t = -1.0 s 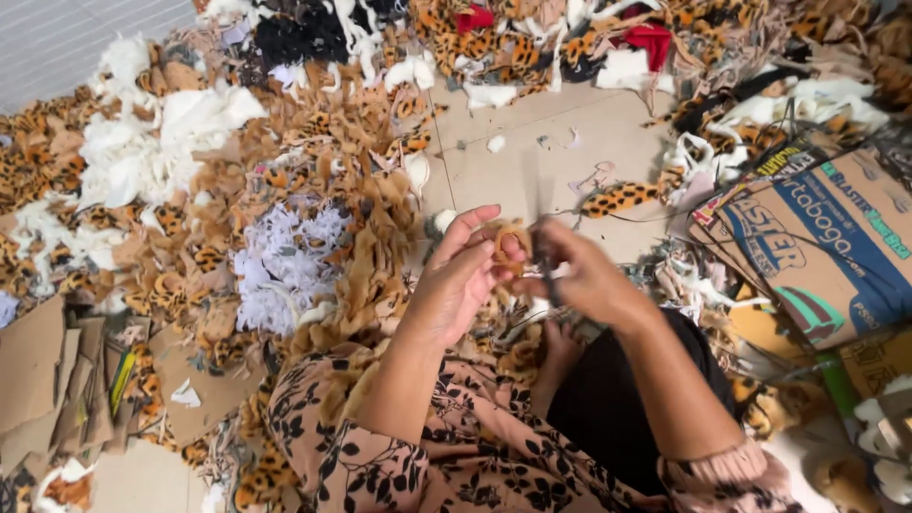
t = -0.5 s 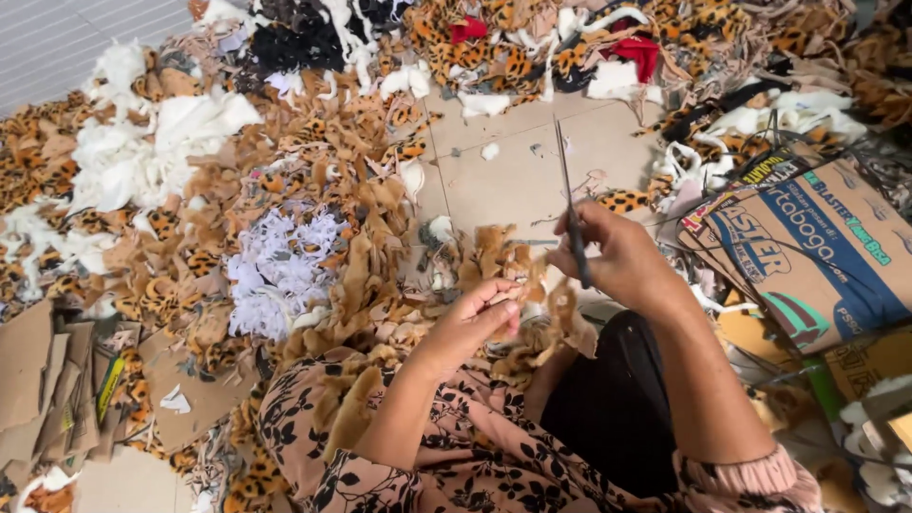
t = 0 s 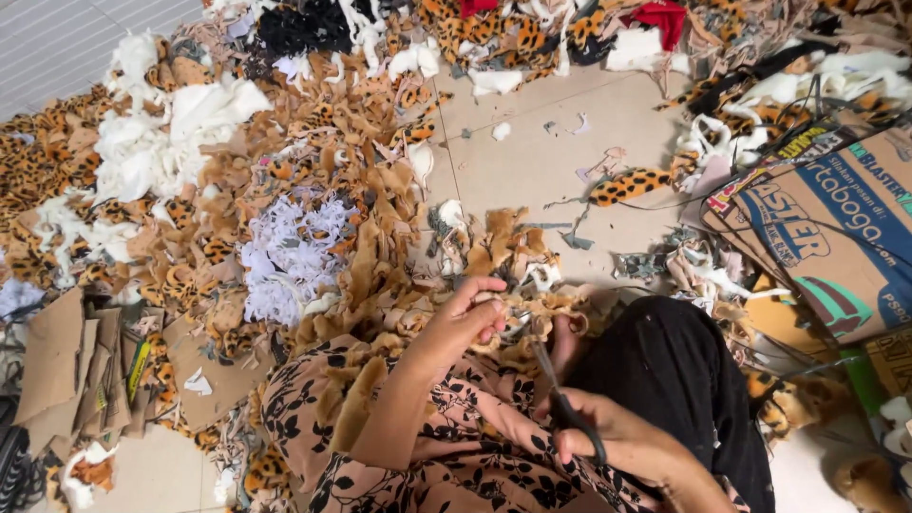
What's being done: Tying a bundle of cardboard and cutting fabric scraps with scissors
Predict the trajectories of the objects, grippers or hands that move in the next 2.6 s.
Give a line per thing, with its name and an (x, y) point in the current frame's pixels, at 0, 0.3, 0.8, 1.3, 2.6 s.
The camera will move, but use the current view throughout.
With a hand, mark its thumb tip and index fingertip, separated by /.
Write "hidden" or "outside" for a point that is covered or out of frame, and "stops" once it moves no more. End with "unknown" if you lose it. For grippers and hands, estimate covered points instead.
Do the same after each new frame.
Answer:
black-handled scissors: (553, 385) (536, 356) (547, 351) (586, 255) (662, 179)
tan furry fabric strip: (494, 311) (490, 314) (512, 337) (559, 266) (585, 246)
left hand: (498, 310)/(509, 294) (494, 313)/(493, 293) (520, 322)/(541, 304) (572, 247)/(569, 250) (558, 281)/(568, 273)
right hand: (551, 436)/(537, 422) (538, 399)/(510, 386) (556, 407)/(531, 388) (572, 284)/(578, 300) (616, 200)/(638, 188)

